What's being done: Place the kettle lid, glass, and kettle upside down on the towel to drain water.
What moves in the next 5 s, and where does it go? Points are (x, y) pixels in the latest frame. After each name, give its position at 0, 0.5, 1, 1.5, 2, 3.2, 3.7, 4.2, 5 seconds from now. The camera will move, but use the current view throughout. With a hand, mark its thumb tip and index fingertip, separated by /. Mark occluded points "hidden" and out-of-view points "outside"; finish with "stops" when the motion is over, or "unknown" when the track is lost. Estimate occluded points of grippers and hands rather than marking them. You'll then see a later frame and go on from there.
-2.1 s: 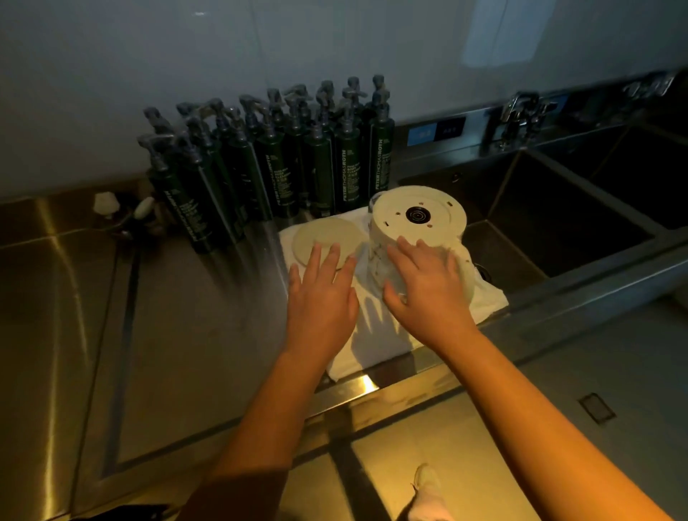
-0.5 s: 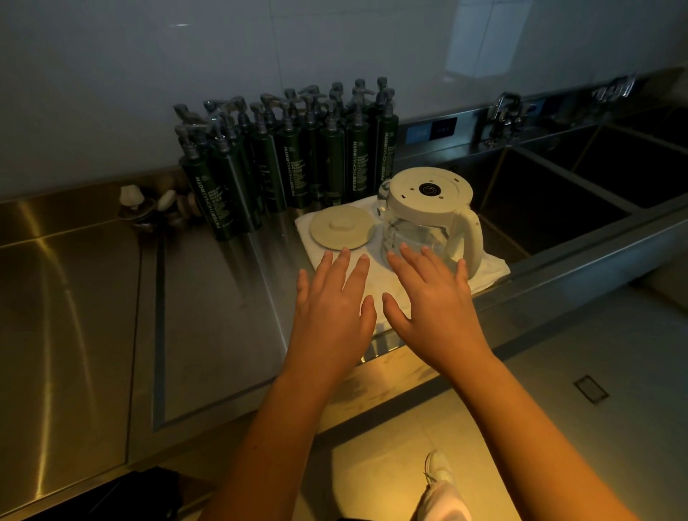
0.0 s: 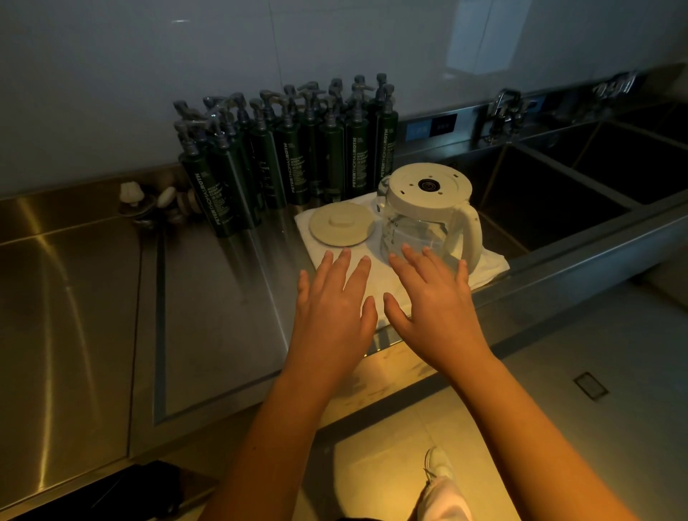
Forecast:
left hand: (374, 286)/(367, 243) (372, 283)/(367, 239) (365, 279)/(359, 237) (364, 278)/(356, 237) (365, 281)/(358, 239) (366, 281)/(358, 240) (396, 243)/(390, 204) (435, 207)/(432, 173) (441, 222)/(426, 205)
right hand: (384, 293)/(393, 255) (386, 293)/(392, 262) (376, 290)/(383, 260) (376, 290)/(382, 258) (375, 292)/(382, 259) (374, 296)/(380, 264) (418, 252)/(419, 228) (462, 213)/(466, 186) (438, 230)/(437, 196)

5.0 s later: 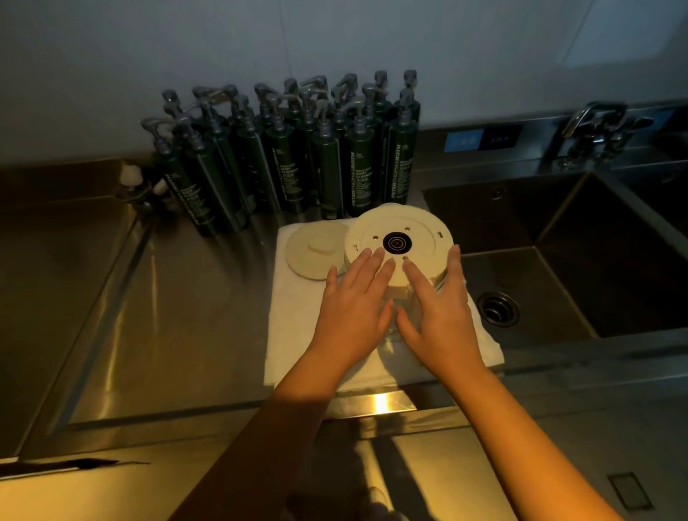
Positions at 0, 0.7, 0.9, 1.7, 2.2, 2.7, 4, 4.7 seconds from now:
glass kettle with cream handle and base: (398, 269) (351, 266) (333, 278) (304, 294) (298, 298) (295, 298) (220, 293) (184, 291)
left hand: (392, 300)/(388, 268) (319, 326)/(301, 282) (323, 342)/(308, 278) (293, 372)/(275, 297) (317, 369)/(299, 297) (327, 369)/(304, 297) (206, 306)/(187, 291) (139, 274)/(129, 274)
right hand: (394, 304)/(404, 260) (343, 336)/(357, 264) (318, 349)/(325, 274) (311, 380)/(292, 311) (341, 367)/(332, 304) (350, 321)/(346, 314) (232, 295)/(231, 250) (180, 275)/(174, 264)

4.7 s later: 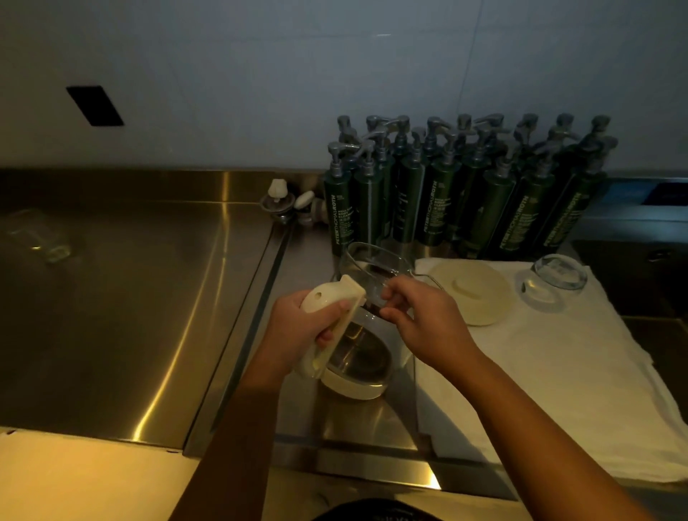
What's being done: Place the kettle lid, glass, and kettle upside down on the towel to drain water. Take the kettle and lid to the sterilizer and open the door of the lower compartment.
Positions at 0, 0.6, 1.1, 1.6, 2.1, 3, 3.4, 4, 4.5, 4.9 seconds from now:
glass kettle with cream handle and base: (363, 320) (357, 293) (351, 296) (352, 294) (347, 298) stops
round cream kettle lid: (470, 291) (470, 291) (470, 291) (470, 291) (470, 291) (470, 291) (471, 291) (480, 336) (466, 371) (454, 376)
left hand: (344, 301)/(335, 299) (306, 295)/(305, 300) (301, 314)/(296, 323) (303, 318)/(292, 305) (405, 295)/(395, 256) (462, 294)/(453, 265) (459, 296)/(445, 277) (465, 321)/(456, 280) (456, 359)/(446, 319) (400, 387)/(402, 346)
right hand: (379, 308)/(377, 295) (344, 306)/(341, 295) (322, 322)/(321, 312) (324, 328)/(324, 314) (418, 297)/(420, 279) (466, 309)/(458, 286) (458, 300)/(448, 275) (468, 359)/(458, 335) (456, 375)/(444, 347) (449, 385)/(442, 357)

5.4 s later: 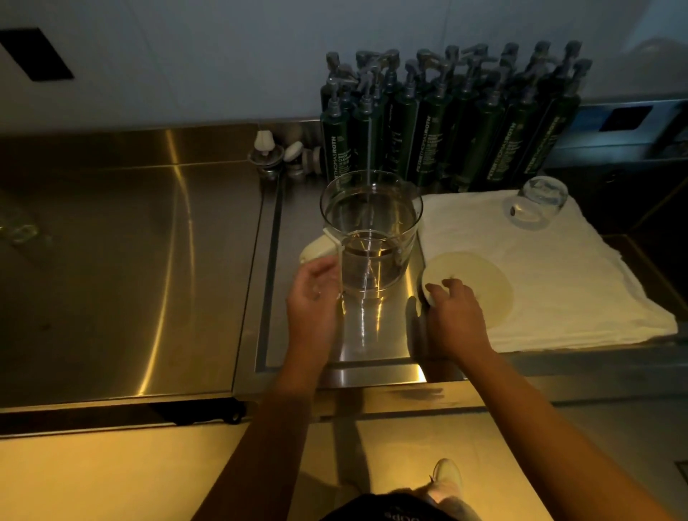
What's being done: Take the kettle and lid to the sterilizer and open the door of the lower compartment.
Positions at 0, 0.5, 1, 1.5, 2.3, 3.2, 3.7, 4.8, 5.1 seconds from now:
glass kettle with cream handle and base: (370, 233) (371, 236) (372, 235) (382, 230) (389, 219) (367, 241) (263, 324) outside outside
round cream kettle lid: (467, 292) (464, 292) (465, 291) (466, 289) (467, 289) (468, 282) (402, 286) outside outside
left hand: (338, 271)/(337, 257) (294, 259)/(296, 251) (332, 269)/(320, 257) (354, 247)/(343, 242) (387, 213)/(389, 220) (376, 223)/(388, 234) (254, 330)/(278, 346) unknown
right hand: (431, 308)/(434, 284) (429, 309)/(431, 287) (436, 314)/(440, 292) (449, 319)/(451, 295) (461, 290)/(453, 268) (464, 291)/(448, 264) (401, 310)/(371, 274) outside outside

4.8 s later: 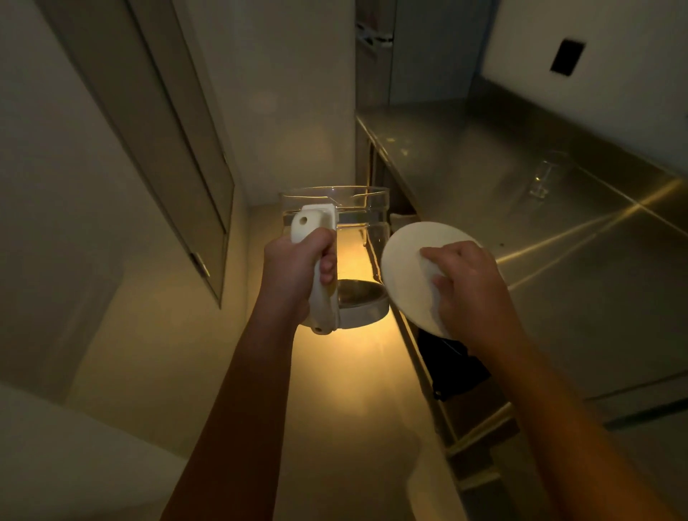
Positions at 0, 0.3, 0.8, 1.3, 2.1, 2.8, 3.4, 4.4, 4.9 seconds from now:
glass kettle with cream handle and base: (342, 258) (299, 232) (331, 155) (342, 126) (321, 89) (365, 78) (384, 82) (386, 85) (387, 88)
round cream kettle lid: (437, 279) (382, 244) (387, 168) (391, 136) (359, 98) (395, 90) (404, 97) (403, 112) (404, 121)
left hand: (331, 234)/(330, 251) (288, 207)/(287, 220) (327, 134)/(328, 139) (338, 105)/(339, 110) (317, 73)/(315, 73) (359, 62)/(356, 62) (378, 72)/(375, 72) (373, 93)/(371, 83) (370, 73)/(365, 66)
right hand: (433, 280)/(426, 242) (377, 243)/(370, 213) (385, 167)/(380, 150) (384, 139)/(381, 122) (353, 98)/(352, 82) (390, 85)/(391, 74) (399, 88)/(402, 80) (397, 104)/(401, 96) (398, 111)/(401, 104)

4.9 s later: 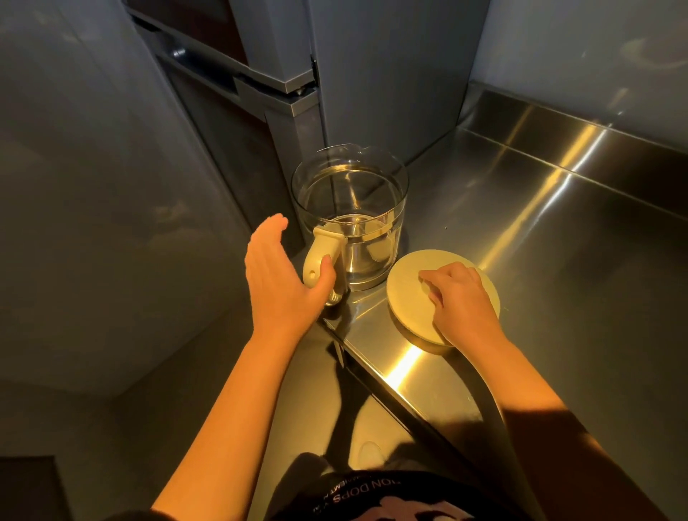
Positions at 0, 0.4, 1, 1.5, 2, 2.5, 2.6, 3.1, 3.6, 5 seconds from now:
round cream kettle lid: (443, 298) (437, 312) (426, 308) (427, 306) (427, 306) (427, 306) (427, 306) hidden hidden hidden
left hand: (328, 250)/(285, 214) (406, 302)/(404, 268) (387, 319)/(389, 292) (405, 284)/(400, 257) (235, 247)/(230, 207) (30, 294)/(10, 246) (11, 298)/outside (23, 234)/(5, 195) (59, 133)/(74, 120) (102, 73)/(102, 43)
right hand: (432, 295)/(422, 262) (429, 306)/(414, 281) (413, 303)/(409, 277) (420, 274)/(420, 247) (314, 243)/(310, 201) (68, 277)/(54, 232) (41, 276)/(27, 232) (46, 215)/(37, 182) (82, 123)/(85, 96) (151, 72)/(152, 31)

